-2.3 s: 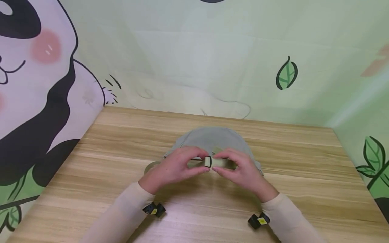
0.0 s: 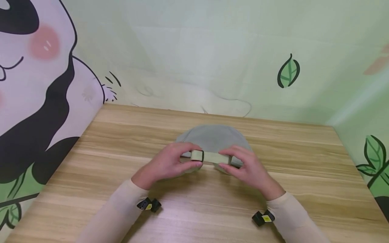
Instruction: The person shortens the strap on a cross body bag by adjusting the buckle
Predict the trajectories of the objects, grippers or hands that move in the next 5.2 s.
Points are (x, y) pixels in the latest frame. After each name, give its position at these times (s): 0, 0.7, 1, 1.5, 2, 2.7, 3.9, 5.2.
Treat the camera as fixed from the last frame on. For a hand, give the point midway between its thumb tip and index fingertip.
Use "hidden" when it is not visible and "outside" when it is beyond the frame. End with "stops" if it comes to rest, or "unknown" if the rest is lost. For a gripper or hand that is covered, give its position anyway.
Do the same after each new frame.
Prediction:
left hand: (199, 158) (204, 160) (200, 160) (201, 160) (202, 160) (205, 162) (206, 163) (189, 160)
right hand: (215, 157) (209, 159) (214, 159) (211, 160) (207, 160) (206, 162) (207, 162) (216, 160)

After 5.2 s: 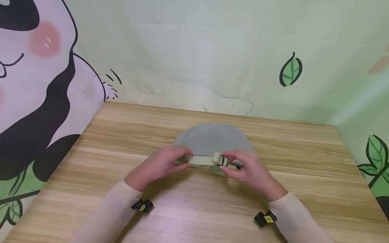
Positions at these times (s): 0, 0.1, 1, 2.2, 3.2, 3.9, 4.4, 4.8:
left hand: (189, 158) (188, 157) (179, 156) (201, 160) (207, 160) (203, 159) (206, 161) (201, 160)
right hand: (217, 159) (217, 159) (220, 159) (211, 159) (208, 159) (211, 159) (206, 159) (211, 160)

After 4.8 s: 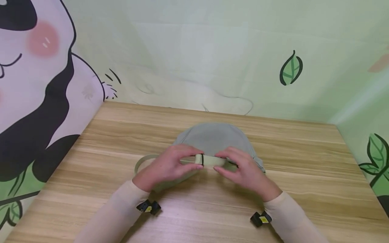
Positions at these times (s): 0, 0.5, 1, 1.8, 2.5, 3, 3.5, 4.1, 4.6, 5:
grey cross body bag with green strap: (215, 142) (214, 142) (214, 142) (214, 143) (209, 142) (208, 141) (208, 140) (208, 141) (205, 140) (205, 139)

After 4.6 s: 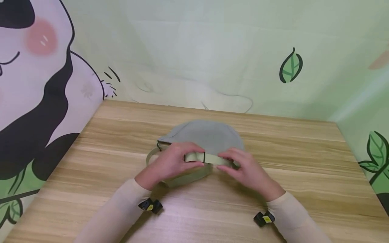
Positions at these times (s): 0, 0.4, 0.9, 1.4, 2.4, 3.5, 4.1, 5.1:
left hand: (202, 158) (203, 158) (209, 160) (206, 159) (210, 160) (209, 161) (203, 161) (202, 165)

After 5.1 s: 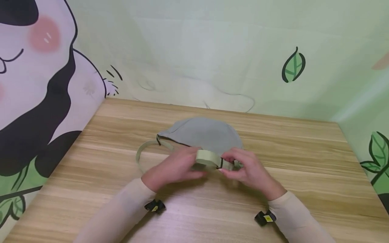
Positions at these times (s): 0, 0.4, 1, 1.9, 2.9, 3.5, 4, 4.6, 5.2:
left hand: (204, 164) (211, 165) (204, 164) (186, 159) (180, 157) (174, 155) (189, 155) (214, 159) (210, 161)
right hand: (216, 163) (214, 162) (215, 163) (224, 160) (228, 161) (233, 160) (227, 158) (217, 158) (220, 161)

